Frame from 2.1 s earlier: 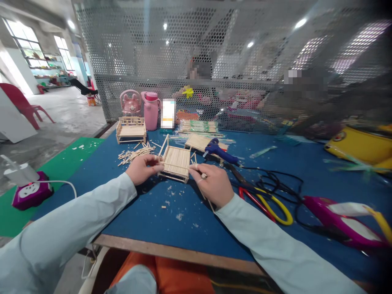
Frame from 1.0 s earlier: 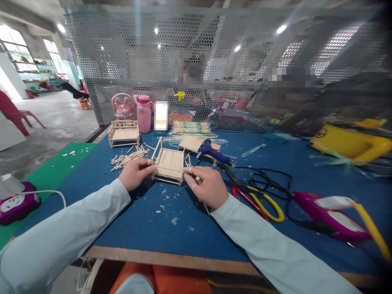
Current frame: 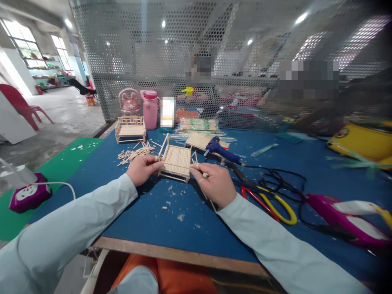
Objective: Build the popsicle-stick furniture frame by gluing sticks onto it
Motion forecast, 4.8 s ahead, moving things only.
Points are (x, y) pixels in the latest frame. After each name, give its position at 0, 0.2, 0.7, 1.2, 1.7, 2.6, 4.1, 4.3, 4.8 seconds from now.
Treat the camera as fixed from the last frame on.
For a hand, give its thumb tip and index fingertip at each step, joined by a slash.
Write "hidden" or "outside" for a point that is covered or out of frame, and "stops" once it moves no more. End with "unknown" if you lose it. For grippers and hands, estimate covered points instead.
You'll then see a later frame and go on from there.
left hand: (165, 165)/(164, 166) (165, 168)/(164, 163) (166, 164)/(164, 165) (166, 164)/(164, 166) (165, 164)/(164, 166) (164, 164)/(164, 167) (164, 164)/(162, 168) (164, 163)/(158, 172) (163, 163)/(160, 171)
right hand: (192, 169)/(188, 171) (192, 168)/(188, 171) (192, 169)/(189, 172) (206, 166)/(201, 162) (200, 180)/(193, 181) (191, 168)/(188, 171) (191, 167)/(188, 172) (191, 167)/(187, 172) (196, 167)/(191, 167)

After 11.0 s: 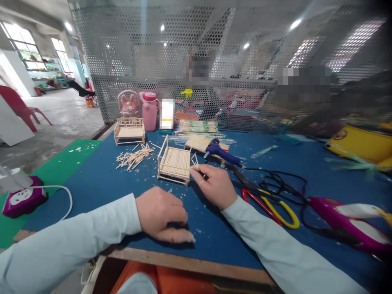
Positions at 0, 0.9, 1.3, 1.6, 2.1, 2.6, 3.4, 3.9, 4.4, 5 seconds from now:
left hand: (189, 230)/(178, 222) (184, 192)/(185, 187) (186, 192)/(184, 187) (188, 194)/(185, 190) (188, 194)/(185, 190) (188, 194)/(185, 190) (144, 152)/(148, 149) (165, 168)/(163, 167) (163, 165)/(159, 173) (165, 167)/(162, 172)

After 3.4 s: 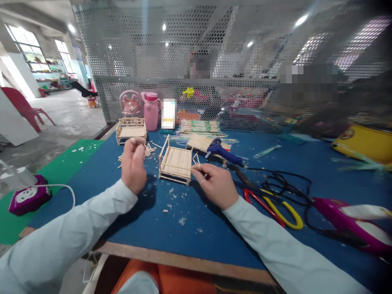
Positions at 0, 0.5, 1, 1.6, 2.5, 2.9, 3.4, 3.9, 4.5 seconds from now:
left hand: (145, 152)/(149, 149) (166, 168)/(164, 167) (164, 165)/(160, 173) (166, 167)/(163, 172) (166, 168)/(164, 170) (168, 167)/(163, 173) (167, 168)/(162, 174) (165, 172)/(164, 168) (166, 167)/(164, 170)

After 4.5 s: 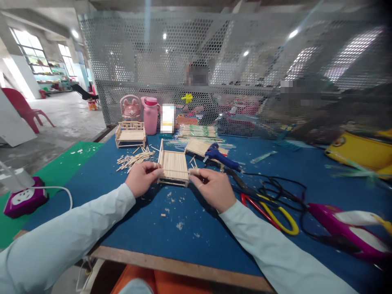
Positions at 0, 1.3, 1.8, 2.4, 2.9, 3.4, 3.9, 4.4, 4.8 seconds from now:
blue hot glue gun: (220, 158) (220, 158) (216, 153) (230, 145) (236, 165) (233, 167) stops
thin wooden stick: (175, 171) (181, 172) (188, 220) (175, 199) (159, 190) (156, 183) (156, 183) (153, 181) (151, 176)
left hand: (164, 171)/(162, 174) (175, 178)/(180, 175) (189, 226)/(197, 223) (171, 201)/(175, 202) (164, 191)/(154, 196) (163, 186)/(149, 193) (164, 187)/(150, 194) (162, 183)/(150, 189) (159, 180)/(155, 184)
right hand: (192, 175)/(187, 173) (191, 176)/(186, 173) (215, 154)/(220, 149) (222, 149)/(223, 155) (237, 167)/(247, 187) (231, 170)/(246, 189) stops

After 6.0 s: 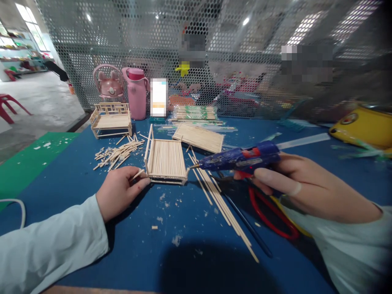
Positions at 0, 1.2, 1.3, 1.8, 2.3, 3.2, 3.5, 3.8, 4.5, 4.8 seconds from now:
blue hot glue gun: (245, 158) (192, 166) (193, 167) (191, 167) (192, 169) (192, 170) (246, 153) (240, 124) (221, 143) (221, 143)
thin wooden stick: (138, 174) (140, 173) (139, 173) (139, 173) (140, 173) (140, 173) (132, 166) (149, 191) (186, 184) (170, 167)
left hand: (149, 180)/(144, 185) (149, 179)/(146, 184) (149, 178)/(145, 185) (149, 178)/(147, 184) (149, 178)/(146, 184) (149, 178)/(146, 184) (138, 173)/(134, 172) (135, 191)/(144, 192) (169, 187)/(176, 183) (128, 153)/(131, 149)
right hand: (248, 169)/(254, 190) (195, 172)/(187, 188) (195, 172)/(187, 189) (193, 175)/(189, 192) (193, 177)/(191, 194) (192, 181)/(189, 192) (239, 155)/(227, 167) (236, 132)/(234, 128) (195, 186)/(193, 185) (190, 169)/(189, 172)

